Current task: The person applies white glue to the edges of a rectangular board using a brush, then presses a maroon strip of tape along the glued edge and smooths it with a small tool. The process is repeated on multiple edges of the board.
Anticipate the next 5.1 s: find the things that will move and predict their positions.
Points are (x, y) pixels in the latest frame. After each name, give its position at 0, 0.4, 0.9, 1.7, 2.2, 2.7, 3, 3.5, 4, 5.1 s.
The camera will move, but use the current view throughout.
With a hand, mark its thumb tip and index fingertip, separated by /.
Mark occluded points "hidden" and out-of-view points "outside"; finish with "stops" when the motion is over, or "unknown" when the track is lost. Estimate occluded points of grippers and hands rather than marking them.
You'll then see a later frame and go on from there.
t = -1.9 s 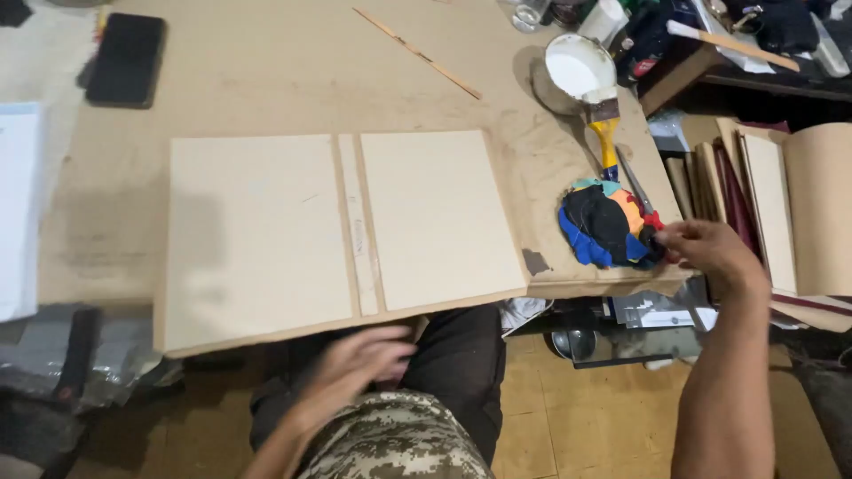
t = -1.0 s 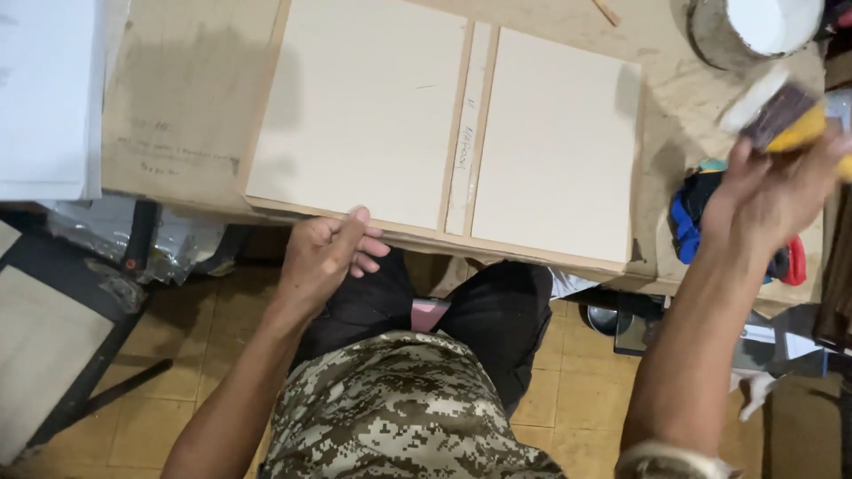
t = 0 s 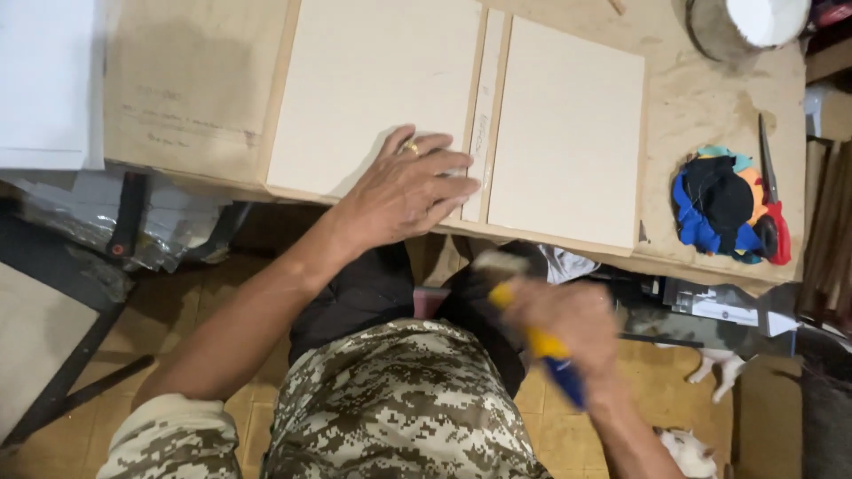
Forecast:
yellow and blue glue brush: (532, 330) (547, 290) (542, 318) (576, 286) (560, 304) (694, 304) (705, 308) (483, 286) (589, 283) (388, 262)
left hand: (462, 200)/(465, 194) (479, 195)/(476, 181) (493, 203)/(481, 169) (486, 204)/(477, 173) (487, 208)/(479, 171) (486, 209)/(479, 170) (486, 209)/(478, 170) (444, 171)/(474, 182) (352, 192)/(356, 135) (367, 164)/(384, 153)
right hand: (507, 317)/(503, 302) (533, 296)/(527, 268) (517, 313)/(517, 313) (551, 266)/(558, 267) (573, 274)/(583, 273) (671, 283)/(680, 281) (687, 288)/(697, 285) (469, 283)/(471, 269) (587, 306)/(597, 272) (385, 261)/(384, 253)

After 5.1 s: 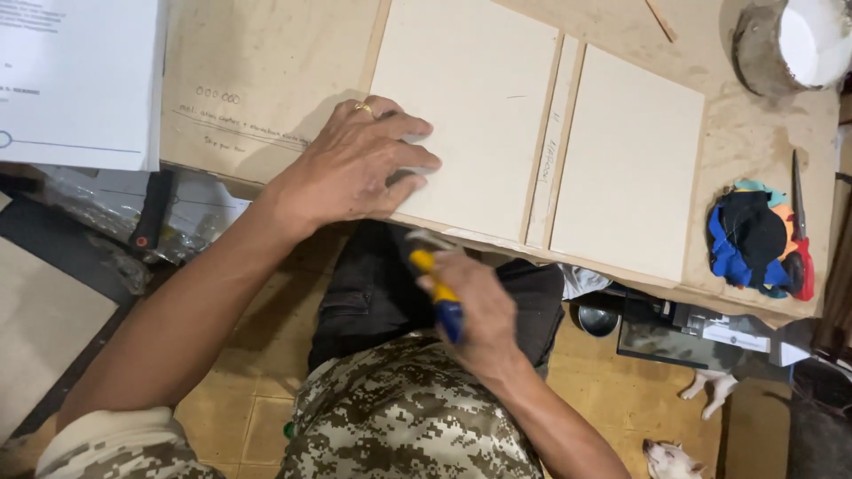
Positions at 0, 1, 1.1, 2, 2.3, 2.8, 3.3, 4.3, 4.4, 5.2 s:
yellow and blue glue brush: (434, 282) (452, 288) (414, 279) (268, 252) (281, 282) (556, 291) (631, 285) (725, 340) (702, 315) (825, 117)
left hand: (416, 181)/(430, 168) (413, 168)/(422, 153) (413, 167)/(424, 152) (411, 170)/(422, 151) (412, 168)/(422, 150) (408, 161)/(420, 148) (421, 162)/(417, 148) (460, 173)/(421, 143) (464, 174)/(429, 140) (489, 60)/outside
right hand: (429, 280)/(431, 273) (456, 290)/(469, 283) (420, 287)/(433, 273) (312, 262)/(315, 252) (318, 290)/(327, 272) (538, 296)/(546, 290) (595, 278)/(605, 277) (722, 361)/(735, 347) (664, 310)/(670, 307) (818, 134)/(804, 136)

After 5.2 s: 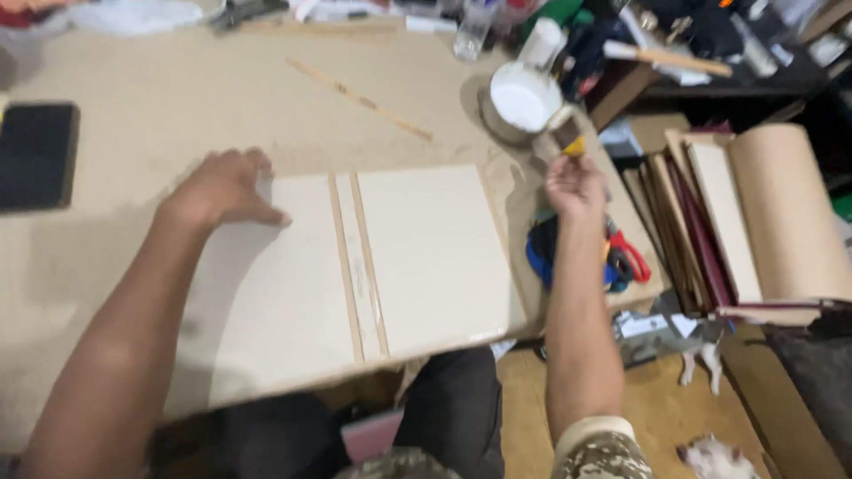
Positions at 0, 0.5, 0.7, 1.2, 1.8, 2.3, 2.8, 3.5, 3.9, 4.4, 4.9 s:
book cover board with maroon edging: (346, 273) (349, 273) (345, 266) (317, 262) (346, 228) (297, 234) (287, 253) (283, 244) stops
black, blue and orange cloth pad: (549, 250) (549, 250) (549, 250) (549, 250) (549, 250) (549, 250) (549, 250) (576, 240) (657, 221) (580, 240) (658, 208)
yellow, red and teal cloth pad: hidden hidden hidden hidden hidden hidden hidden hidden (622, 233) (563, 267) (577, 256)
left hand: (279, 221)/(266, 176) (266, 171)/(266, 183) (255, 152)/(254, 161) (232, 182)/(237, 173) (76, 273)/(108, 264) (274, 337)/(292, 310) (406, 344)/(408, 275) (410, 321)/(397, 275) (407, 319)/(392, 277) (393, 307)/(385, 276) (405, 309)/(383, 277)
right hand: (586, 151)/(578, 156) (515, 189)/(515, 180) (501, 213)/(515, 184) (477, 269)/(464, 254) (499, 241)/(523, 254) (503, 247)/(517, 264) (456, 218)/(458, 246) (575, 247)/(588, 233) (661, 218)/(658, 207) (594, 259)/(584, 236) (652, 239)/(660, 206)

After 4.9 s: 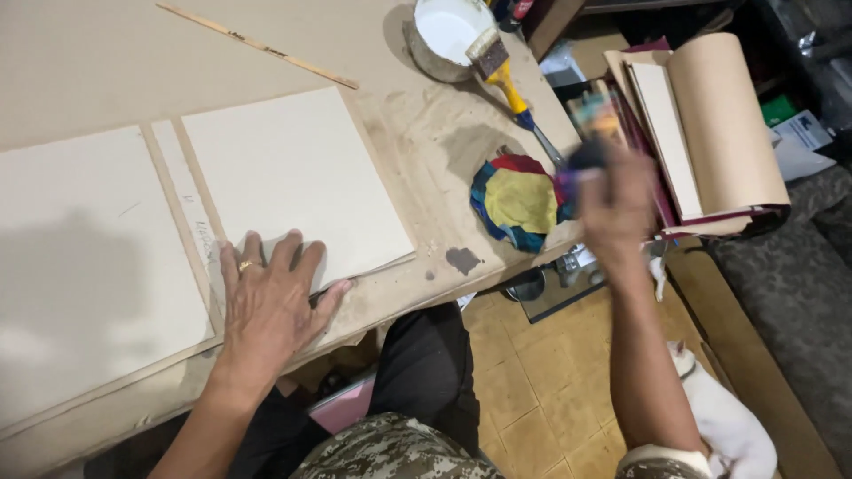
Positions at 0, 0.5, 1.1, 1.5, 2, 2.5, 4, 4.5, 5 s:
black, blue and orange cloth pad: (592, 140) (515, 182) (575, 174) (568, 183) stops
small dark smoothing tool: (504, 171) (504, 171) (504, 171) (470, 188) (328, 232) (329, 222) (294, 233) (285, 251) (157, 344)
left hand: (344, 285)/(314, 254) (347, 283)/(323, 246) (369, 277)/(328, 223) (357, 259)/(330, 212) (348, 255)/(331, 214) (339, 246)/(328, 212) (280, 244)/(277, 215) (259, 314)/(217, 249) (274, 296)/(246, 234)
right hand: (591, 172)/(596, 136) (533, 208)/(523, 175) (523, 173)/(523, 159) (488, 198)/(501, 189) (391, 232)/(390, 222) (399, 213)/(405, 204) (378, 223)/(376, 209) (366, 223)/(374, 216) (303, 301)/(307, 283)

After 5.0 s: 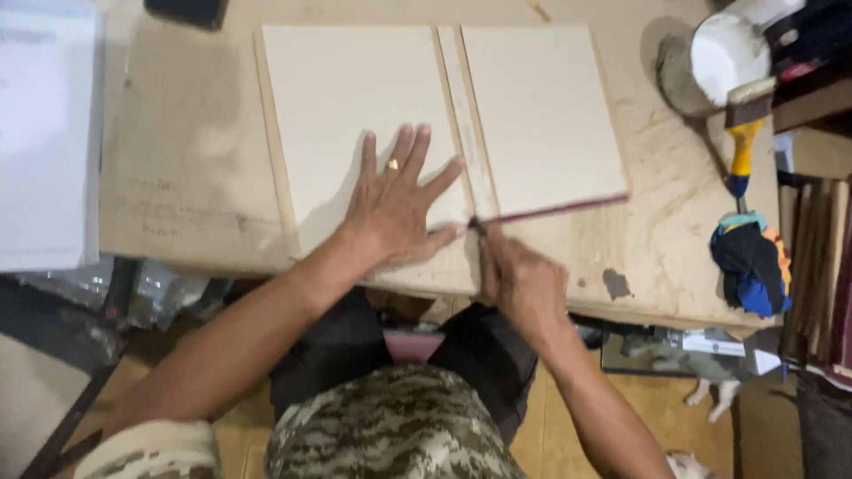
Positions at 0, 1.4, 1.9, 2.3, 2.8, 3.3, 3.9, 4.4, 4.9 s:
small dark smoothing tool: (479, 232) (508, 218) (501, 231) (483, 185) (458, 199) (408, 212) (397, 218) (334, 235) (323, 236)
left hand: (463, 231)/(457, 165) (474, 219)/(475, 154) (472, 219)/(473, 155) (424, 232)/(412, 160) (410, 210)/(417, 170) (395, 183)/(403, 145) (327, 241)/(330, 176) (314, 231)/(330, 173) (303, 240)/(324, 178)
right hand: (479, 247)/(486, 233) (506, 231)/(506, 221) (493, 247)/(495, 230) (471, 204)/(471, 193) (454, 218)/(463, 228) (419, 229)/(418, 229) (404, 255)/(409, 241) (348, 259)/(333, 223) (327, 259)/(328, 229)

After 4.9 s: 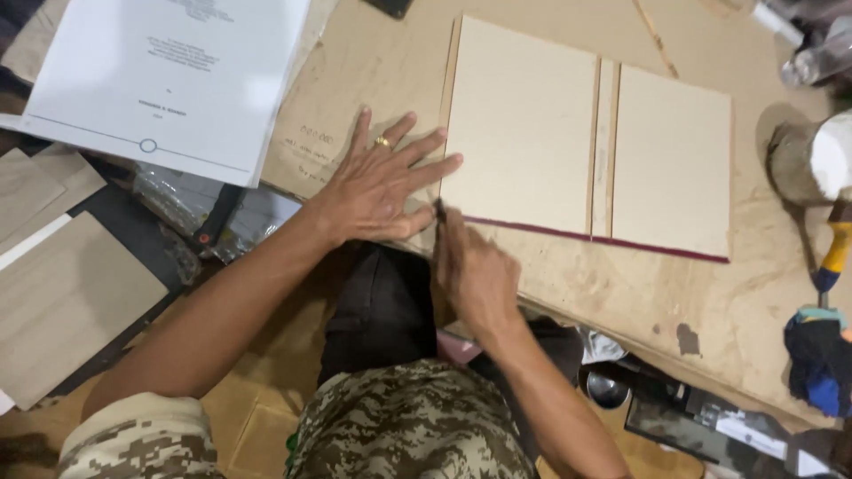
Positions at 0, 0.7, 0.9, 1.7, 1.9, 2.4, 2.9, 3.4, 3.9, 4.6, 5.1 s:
small dark smoothing tool: (441, 216) (591, 231) (591, 246) (617, 251) (612, 217) (742, 269) (622, 238) (689, 241) (609, 238) (609, 248) (774, 319)
left hand: (427, 214)/(460, 164) (451, 215)/(454, 164) (531, 264)/(558, 223) (576, 260)/(583, 237) (574, 257)/(586, 238) (600, 263)/(609, 243) (599, 259)/(610, 241) (581, 267)/(599, 233) (578, 260)/(591, 237) (511, 92)/(489, 65) (515, 104)/(489, 38)
right hand: (438, 237)/(443, 210) (587, 246)/(594, 228) (588, 263)/(589, 244) (610, 265)/(614, 252) (604, 230)/(608, 219) (730, 278)/(734, 265) (614, 257)/(623, 240) (685, 252)/(690, 240) (603, 256)/(609, 238) (610, 257)/(611, 234) (752, 308)/(807, 308)

